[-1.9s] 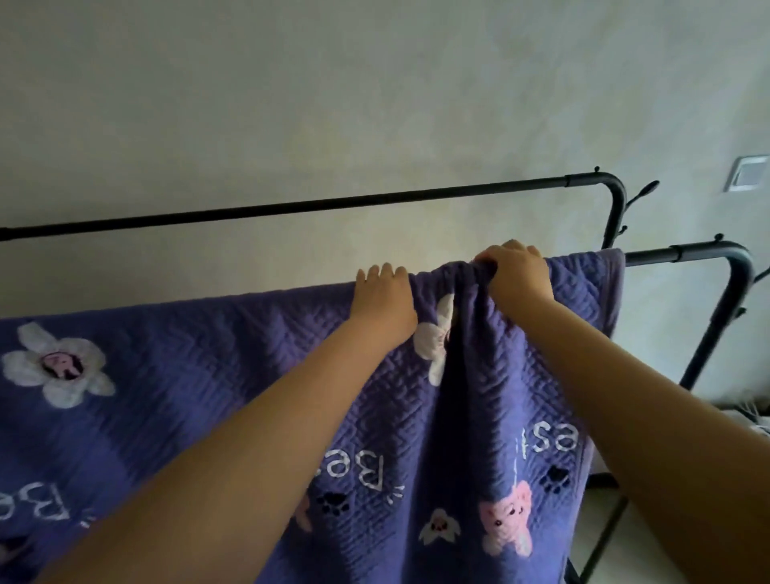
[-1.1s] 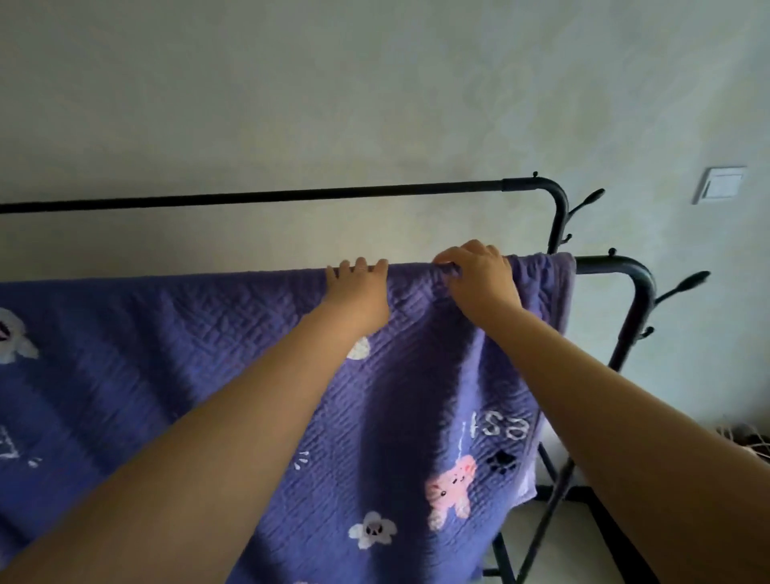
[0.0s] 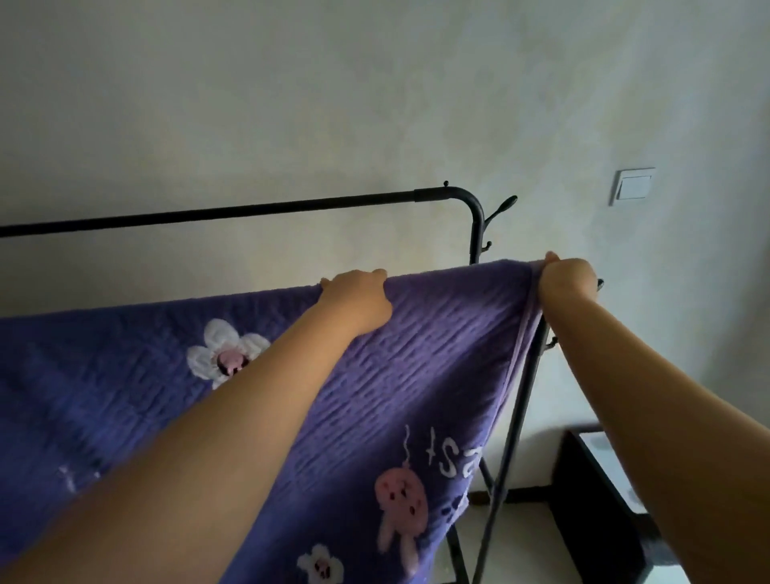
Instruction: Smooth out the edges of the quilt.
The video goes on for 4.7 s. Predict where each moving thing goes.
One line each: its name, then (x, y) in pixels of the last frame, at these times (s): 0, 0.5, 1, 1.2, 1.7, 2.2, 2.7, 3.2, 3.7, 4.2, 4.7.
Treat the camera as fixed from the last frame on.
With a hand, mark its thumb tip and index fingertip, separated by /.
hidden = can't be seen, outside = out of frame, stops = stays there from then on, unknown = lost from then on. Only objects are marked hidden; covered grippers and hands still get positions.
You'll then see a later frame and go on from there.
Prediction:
purple patterned quilt: (180, 397) (237, 421) (247, 414) (247, 429) (288, 439) (295, 428) (309, 420) (296, 431) (291, 423) (296, 404) (300, 415)
left hand: (381, 297)/(382, 280) (425, 308)/(429, 266) (435, 307)/(441, 258) (423, 321)/(428, 263) (456, 443)/(453, 436) (474, 529)/(455, 509) (522, 543)/(498, 503) (492, 538)/(465, 496) (470, 544)/(453, 501) (477, 553)/(461, 551) (494, 540)/(471, 504)
right hand: (553, 260)/(549, 270) (491, 323)/(507, 333) (541, 345)/(539, 353) (505, 391)/(515, 396) (474, 440)/(492, 418) (492, 472)/(486, 480) (510, 441)/(509, 444) (512, 444)/(505, 440) (472, 495)/(489, 489) (491, 474)/(491, 463) (489, 457)/(496, 456)

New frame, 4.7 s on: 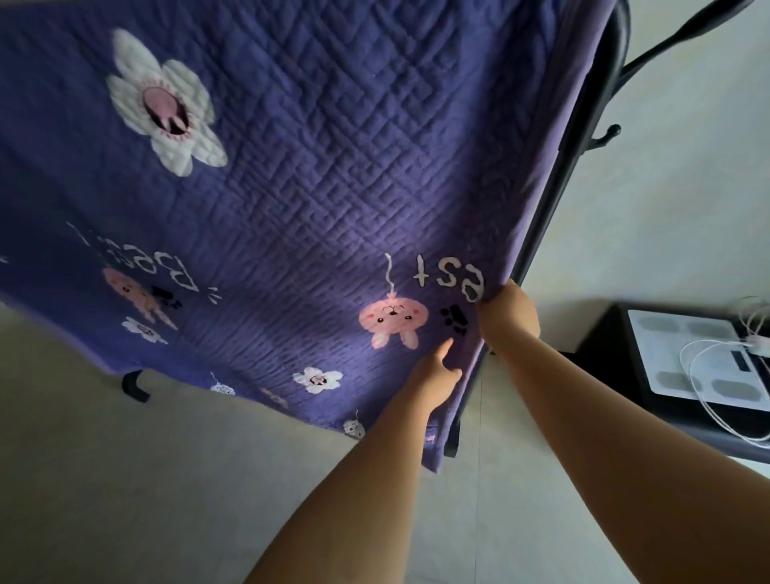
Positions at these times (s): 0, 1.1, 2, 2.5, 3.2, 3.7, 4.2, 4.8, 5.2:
purple patterned quilt: (265, 205) (204, 216) (23, 195) (13, 183) outside outside outside outside outside
left hand: (460, 370)/(450, 336) (264, 372)/(257, 334) outside outside outside outside outside outside outside
right hand: (479, 292)/(491, 294) (314, 338)/(337, 332) outside outside outside outside outside outside outside

